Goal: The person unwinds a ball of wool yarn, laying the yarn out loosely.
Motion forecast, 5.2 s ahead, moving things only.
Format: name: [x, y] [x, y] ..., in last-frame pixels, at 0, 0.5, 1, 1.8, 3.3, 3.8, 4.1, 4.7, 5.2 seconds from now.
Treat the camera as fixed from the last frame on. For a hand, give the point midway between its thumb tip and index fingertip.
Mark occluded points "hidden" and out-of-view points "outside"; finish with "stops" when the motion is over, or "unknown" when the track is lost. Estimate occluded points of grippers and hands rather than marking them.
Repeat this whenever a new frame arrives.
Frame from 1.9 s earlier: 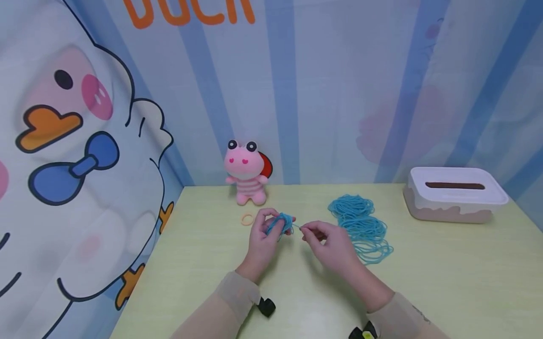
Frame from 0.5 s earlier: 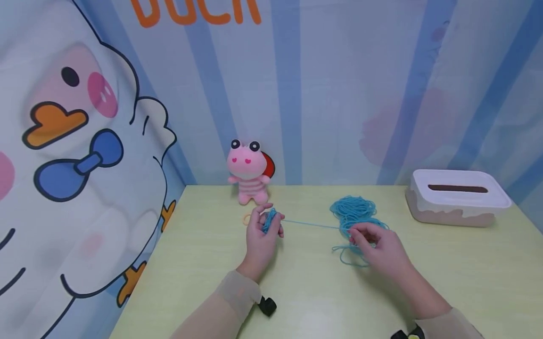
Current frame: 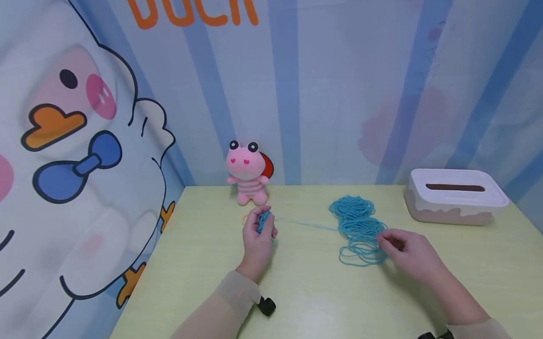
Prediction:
blue wool yarn: [265, 221] [272, 223] [275, 225] [274, 223] [265, 221] [271, 223] [272, 224] [271, 222] [276, 218]
left hand: [272, 208] [280, 210] [282, 212] [283, 212] [273, 207] [277, 208] [278, 208] [277, 206] [276, 216]
right hand: [368, 235] [357, 235] [290, 223] [315, 227] [378, 235] [333, 230] [294, 226] [317, 223] [342, 223]

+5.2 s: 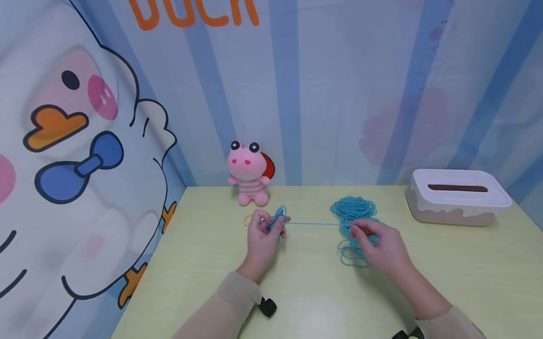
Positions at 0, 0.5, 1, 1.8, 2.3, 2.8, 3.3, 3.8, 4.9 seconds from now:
blue wool yarn: [277, 218] [278, 220] [276, 217] [274, 218] [269, 218] [271, 217] [276, 220] [277, 220] [268, 226]
left hand: [277, 217] [283, 214] [280, 211] [280, 210] [272, 206] [272, 207] [278, 210] [277, 206] [277, 217]
right hand: [343, 223] [346, 225] [350, 225] [351, 225] [363, 227] [375, 241] [314, 233] [290, 241] [327, 235]

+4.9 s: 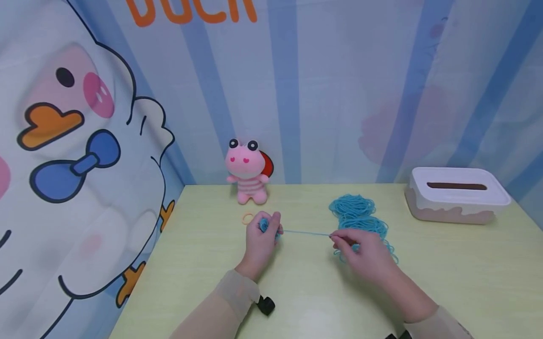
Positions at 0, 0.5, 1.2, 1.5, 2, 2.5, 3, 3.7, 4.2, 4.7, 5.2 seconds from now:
blue wool yarn: [266, 225] [261, 223] [262, 223] [263, 223] [264, 223] [271, 225] [276, 220] [277, 221] [283, 223] [286, 225] [290, 226]
left hand: [276, 216] [270, 215] [273, 216] [275, 216] [274, 216] [278, 216] [279, 210] [276, 209] [281, 212] [284, 212] [287, 216]
right hand: [326, 233] [354, 229] [366, 234] [318, 233] [286, 240] [327, 228] [350, 224] [376, 229] [352, 234] [298, 224] [316, 217]

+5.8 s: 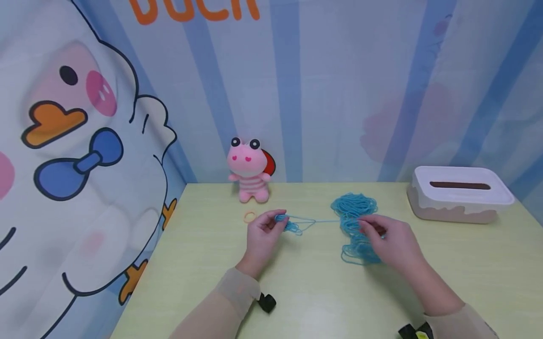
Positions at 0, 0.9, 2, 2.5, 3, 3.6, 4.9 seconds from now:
left hand: [285, 212] [282, 211] [285, 213] [285, 213] [291, 218] stops
right hand: [351, 219] [387, 232] [311, 230] [340, 219] [356, 214] [367, 209] [338, 228]

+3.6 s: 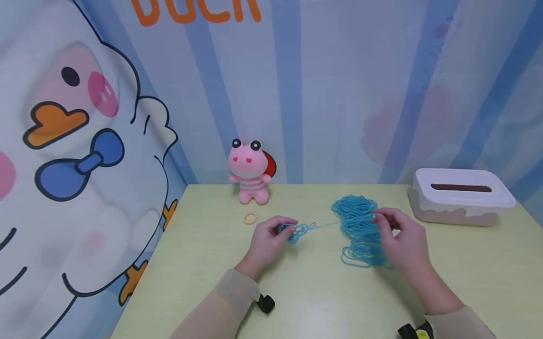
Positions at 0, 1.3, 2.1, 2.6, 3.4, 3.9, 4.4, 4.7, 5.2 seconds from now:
right hand: [368, 211] [338, 229] [315, 225] [338, 222] [366, 216] [374, 228] [371, 241] [342, 231] [297, 232]

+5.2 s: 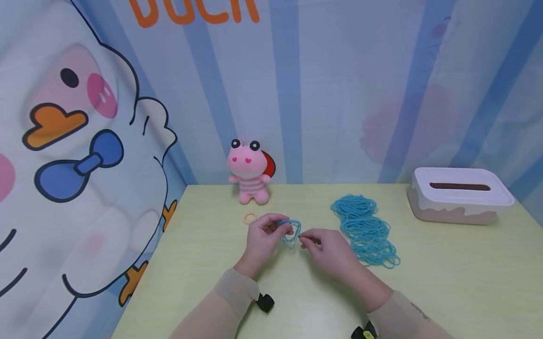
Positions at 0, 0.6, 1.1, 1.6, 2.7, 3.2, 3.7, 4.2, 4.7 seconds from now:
blue wool yarn: [290, 229] [288, 226] [284, 220] [286, 220] [274, 221] [285, 225] [288, 224] [286, 226] [282, 226]
left hand: [288, 218] [285, 215] [283, 212] [281, 213] [274, 213] [284, 217] [285, 217] [281, 211] [278, 209]
right hand: [297, 231] [328, 227] [345, 225] [355, 225] [375, 234] [361, 240] [302, 231] [326, 228] [361, 224]

